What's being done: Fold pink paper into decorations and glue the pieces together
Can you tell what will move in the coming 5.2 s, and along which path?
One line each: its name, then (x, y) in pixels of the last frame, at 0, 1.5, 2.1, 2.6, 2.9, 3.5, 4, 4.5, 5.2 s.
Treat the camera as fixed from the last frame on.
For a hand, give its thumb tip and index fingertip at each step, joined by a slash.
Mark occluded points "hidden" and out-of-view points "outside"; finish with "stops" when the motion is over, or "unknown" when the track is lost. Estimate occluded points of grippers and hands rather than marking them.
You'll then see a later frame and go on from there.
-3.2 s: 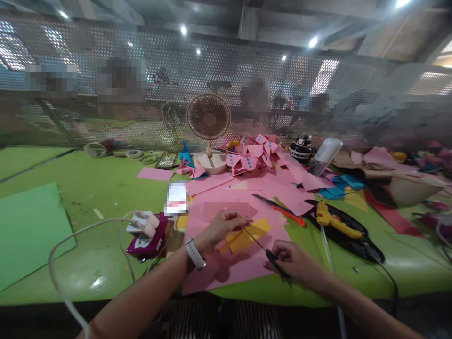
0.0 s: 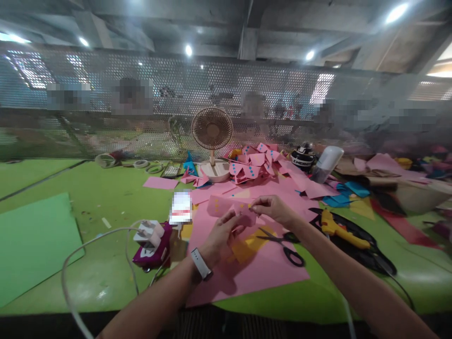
folded pink paper decoration: (230, 208) (235, 220) (234, 221) (236, 220) (235, 218) (234, 212) (233, 213) (231, 212) (229, 214)
tiny yellow paper cutout: (250, 206) hidden hidden hidden (247, 226) (250, 220) stops
left hand: (242, 215)/(240, 215) (235, 211)/(233, 215) (234, 210)/(232, 215) (234, 211)/(232, 215) (240, 215)/(235, 216) (246, 220)/(237, 222) (247, 219)/(235, 222) (247, 220)/(235, 223) (246, 219)/(236, 226)
right hand: (252, 209)/(251, 210) (253, 238)/(250, 241) (250, 237)/(251, 238) (251, 233)/(249, 237) (248, 225)/(249, 230) (248, 219)/(248, 224) (250, 220)/(246, 224) (250, 223)/(247, 224) (250, 221)/(245, 219)

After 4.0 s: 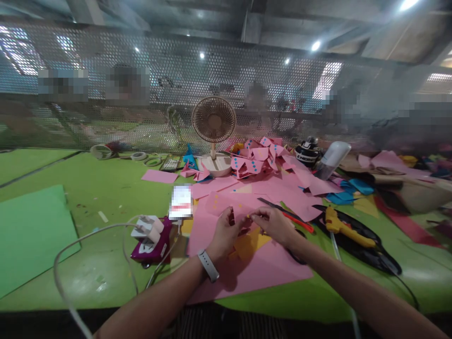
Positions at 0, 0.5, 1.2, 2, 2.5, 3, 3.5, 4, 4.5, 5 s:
tiny yellow paper cutout: (252, 217) (252, 217) (250, 215) (248, 213) (247, 213) (247, 213) (247, 210) (245, 210) (244, 210) hidden
left hand: (251, 216)/(238, 219) (251, 217)/(237, 220) (250, 216)/(238, 223) (249, 216)/(245, 221) (250, 216)/(249, 218) (250, 216)/(249, 221) (249, 215)/(249, 219) (249, 214)/(252, 216) stops
right hand: (253, 217)/(249, 220) (253, 219)/(250, 221) (253, 218)/(248, 215) (253, 217)/(249, 213) (253, 216)/(251, 215) (251, 214)/(250, 216) (249, 211)/(249, 213) stops

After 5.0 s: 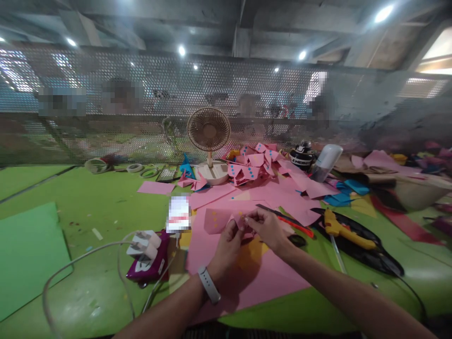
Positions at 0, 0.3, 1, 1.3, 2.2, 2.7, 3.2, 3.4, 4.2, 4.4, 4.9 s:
yellow hot glue gun: (341, 230) (341, 230) (341, 230) (341, 230) (341, 230) (341, 230) (341, 230) (345, 227) (344, 208) (328, 209) (285, 201)
folded pink paper decoration: (227, 220) (228, 220) (229, 219) (229, 218) (238, 199) (239, 207) (239, 207) (239, 207) (239, 207) (239, 207) (243, 207)
left hand: (249, 225)/(250, 223) (247, 224)/(250, 223) (246, 223)/(247, 228) (245, 224)/(246, 231) (246, 226)/(251, 229) (239, 218)/(245, 241) (253, 225)/(253, 231) (249, 223)/(250, 227) (249, 219)/(250, 221) (251, 216)/(253, 219) (253, 209)/(251, 207)
right hand: (246, 219)/(246, 220) (246, 219)/(247, 219) (252, 219)/(254, 214) (252, 217)/(252, 219) (258, 198)/(259, 202) (282, 216)/(279, 216) (341, 228)/(333, 224) (356, 237)/(350, 224) (345, 225)/(342, 212) (320, 223)/(320, 217) (282, 211)/(281, 211)

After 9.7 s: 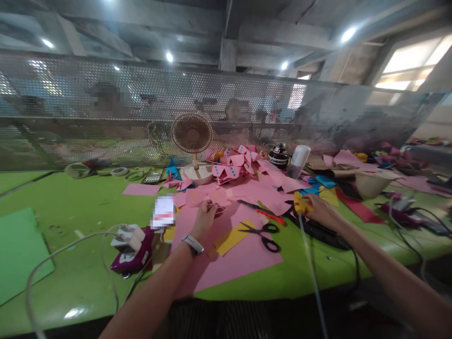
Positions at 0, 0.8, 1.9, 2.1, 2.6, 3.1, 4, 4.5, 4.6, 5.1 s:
black-handled scissors: (261, 233) (259, 231) (261, 231) (263, 229) (257, 236) (257, 244) (251, 238) (254, 234) (253, 234) (249, 235)
yellow hot glue gun: (302, 204) (302, 214) stops
folded pink paper decoration: (208, 198) (206, 201) (216, 210) stops
yellow paper sheet: (234, 238) (234, 238) (234, 238) (235, 240) (239, 245) (238, 245) (252, 262) stops
narrow yellow paper strip: hidden hidden hidden hidden hidden hidden (216, 233) (219, 224) stops
left hand: (220, 203)/(216, 204) (215, 204)/(213, 205) (222, 224)/(218, 230) (227, 250)/(222, 245) (222, 250)/(222, 248) (219, 244)/(220, 243) (224, 227)/(229, 226) (224, 219)/(226, 227) (224, 219)/(226, 228) (226, 220)/(229, 223)
right hand: (299, 212)/(301, 198) (271, 243)/(269, 235) (274, 239)/(273, 234) (273, 237)/(273, 234) (265, 243)/(267, 239) (263, 250)/(266, 249) (255, 244)/(259, 245) (259, 241)/(262, 242) (258, 242)/(261, 242) (253, 242)/(257, 243)

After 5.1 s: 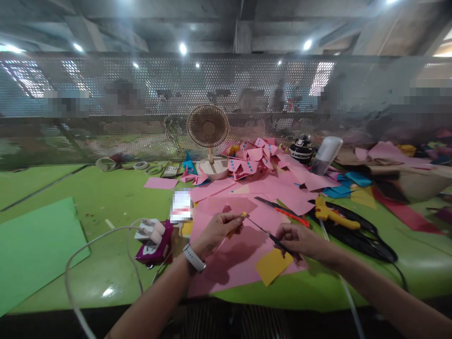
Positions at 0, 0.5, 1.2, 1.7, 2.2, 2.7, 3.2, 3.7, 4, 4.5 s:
narrow yellow paper strip: (237, 223) (237, 224) (235, 228) (233, 229) (224, 230) (224, 233) (223, 232) (223, 234) stops
left hand: (245, 219)/(248, 222) (245, 220)/(248, 223) (240, 213)/(247, 223) (240, 218)/(243, 225) (229, 207)/(235, 211) stops
right hand: (275, 244)/(279, 245) (273, 244)/(278, 245) (270, 247)/(275, 247) (266, 250)/(272, 250) (282, 243)/(283, 239) (244, 218)/(242, 215) (241, 215)/(235, 215) stops

